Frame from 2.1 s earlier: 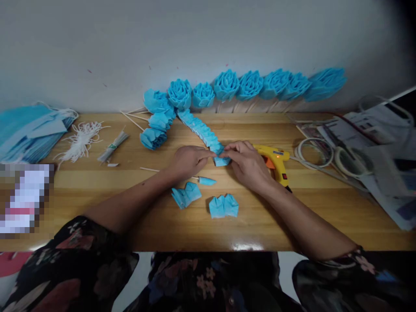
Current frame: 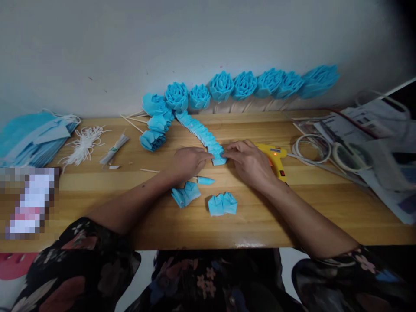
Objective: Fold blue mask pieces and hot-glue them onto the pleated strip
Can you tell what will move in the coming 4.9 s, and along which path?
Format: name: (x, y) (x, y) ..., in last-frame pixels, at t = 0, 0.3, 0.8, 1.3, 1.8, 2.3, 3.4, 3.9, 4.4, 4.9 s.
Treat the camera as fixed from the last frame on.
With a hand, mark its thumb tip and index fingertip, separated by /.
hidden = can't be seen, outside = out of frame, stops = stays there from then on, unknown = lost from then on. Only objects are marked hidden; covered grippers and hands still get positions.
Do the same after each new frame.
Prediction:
left hand: (204, 159)/(214, 158) (204, 159)/(213, 158) (204, 159)/(213, 158) (202, 156)/(214, 155) (205, 160)/(212, 159) (205, 159)/(213, 159) (190, 142)/(198, 138) unknown
right hand: (234, 155)/(220, 157) (235, 155)/(221, 156) (235, 155)/(221, 156) (234, 156)/(218, 157) (236, 155)/(219, 156) (237, 154)/(222, 155) (245, 151)/(229, 144) (241, 154)/(225, 149) (235, 158)/(221, 155) (235, 158)/(221, 155)

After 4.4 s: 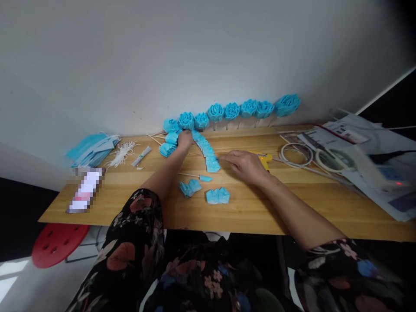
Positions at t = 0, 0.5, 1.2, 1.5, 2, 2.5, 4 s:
long pleated blue mask strip: (205, 147) (209, 146) (204, 129) (210, 121) (205, 124) (199, 134) (201, 133)
left hand: (194, 133)/(197, 137) (191, 133)/(196, 126) (190, 115)/(194, 114) (191, 102)/(198, 102) (184, 95)/(191, 97) (187, 117)/(193, 114) (191, 109)/(191, 108)
right hand: (229, 161)/(218, 160) (229, 162)/(219, 159) (231, 161)/(219, 157) (232, 160)/(220, 157) (236, 154)/(225, 146) (235, 156)/(223, 150) (233, 158)/(221, 154)

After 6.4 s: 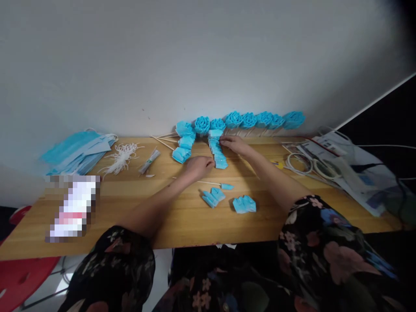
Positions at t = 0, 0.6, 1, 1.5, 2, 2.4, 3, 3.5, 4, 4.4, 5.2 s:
long pleated blue mask strip: (216, 147) (227, 148) (251, 153) (225, 148) (222, 144) (250, 163) (257, 138) (247, 138) (244, 136) (247, 136) (243, 134)
yellow hot glue gun: (280, 165) (280, 165) (280, 165) (275, 169) (275, 160) (304, 158) stops
left hand: (211, 164)/(213, 167) (211, 160)/(211, 163) (240, 151)/(235, 122) (213, 126)/(221, 126) (215, 120)/(226, 122) (255, 131)/(250, 139) (248, 114)/(233, 127) (243, 123)/(230, 132) (236, 120)/(224, 128) (239, 116)/(227, 127) (237, 121)/(225, 131)
right hand: (220, 142)/(215, 141) (229, 134)/(228, 136) (242, 137)/(247, 142) (283, 173)/(283, 165) (273, 173)/(278, 160) (286, 133)/(263, 132) (253, 103)/(255, 121) (246, 113)/(243, 128) (256, 106)/(245, 128) (244, 115)/(251, 131) (243, 119)/(247, 132)

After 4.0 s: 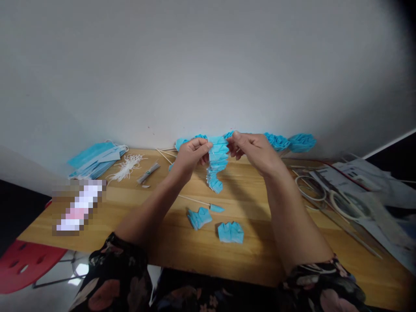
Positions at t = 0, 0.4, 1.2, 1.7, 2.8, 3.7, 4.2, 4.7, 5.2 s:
long pleated blue mask strip: (218, 160) (220, 160) (219, 159) (221, 156) (218, 154) (217, 152) (216, 150) (220, 151) (220, 156)
left hand: (217, 143)/(208, 149) (216, 140)/(211, 149) (218, 144)/(209, 152) (222, 148)/(211, 154) (217, 141)/(211, 151) (215, 141)/(208, 150) (211, 136)/(210, 152) (215, 140)/(212, 152) (217, 146)/(211, 153)
right hand: (229, 133)/(228, 150) (222, 140)/(234, 154) (222, 143)/(231, 154) (227, 134)/(232, 151) (222, 140)/(229, 153) (222, 144)/(226, 153) (216, 146)/(227, 155) (222, 145)/(231, 153) (221, 141)/(230, 154)

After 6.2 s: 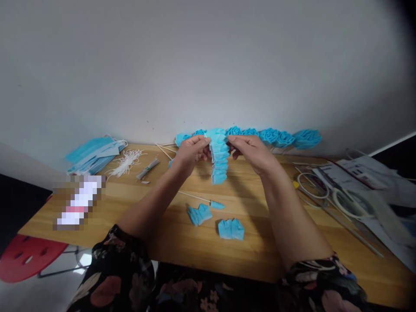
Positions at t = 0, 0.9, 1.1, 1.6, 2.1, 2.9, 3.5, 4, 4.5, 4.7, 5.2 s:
long pleated blue mask strip: (219, 151) (219, 149) (217, 147) (219, 149) (217, 147) (219, 148) (217, 145) (219, 144) (217, 140) (218, 140) (220, 144)
left hand: (217, 135)/(206, 146) (220, 145)/(215, 140) (215, 140)/(210, 137) (219, 147)/(215, 138) (216, 142)/(212, 133) (220, 144)/(214, 135) (216, 140)/(211, 134) (220, 145)/(215, 133) (215, 142)/(211, 129) (216, 141)/(211, 129) (221, 145)/(215, 131)
right hand: (224, 138)/(228, 151) (222, 142)/(233, 153) (222, 141)/(226, 154) (222, 141)/(228, 152) (222, 139)/(226, 153) (217, 145)/(232, 155) (221, 144)/(225, 154) (224, 137)/(230, 153) (223, 142)/(227, 150) (226, 137)/(229, 151) (221, 146)/(231, 155)

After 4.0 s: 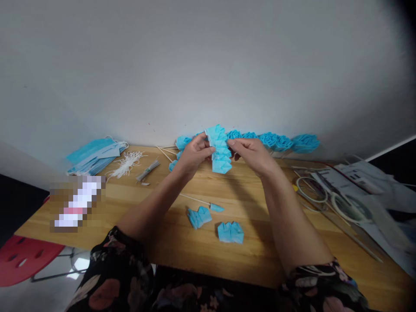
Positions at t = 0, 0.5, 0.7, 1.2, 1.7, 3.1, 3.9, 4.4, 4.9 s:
long pleated blue mask strip: (220, 146) (217, 143) (218, 143) (220, 147) (221, 145) (224, 145) (221, 140) (217, 138) (217, 136)
left hand: (221, 148)/(216, 136) (216, 145)/(212, 132) (217, 144)/(212, 132) (221, 148)/(215, 134) (216, 141)/(214, 133) (224, 151)/(218, 133) (220, 150)/(213, 129) (216, 146)/(209, 127) (217, 143)/(208, 124)
right hand: (225, 141)/(230, 155) (223, 145)/(227, 153) (226, 141)/(229, 154) (222, 149)/(231, 158) (226, 144)/(231, 151) (226, 146)/(239, 156) (222, 148)/(231, 159) (228, 142)/(229, 156) (218, 154)/(224, 158)

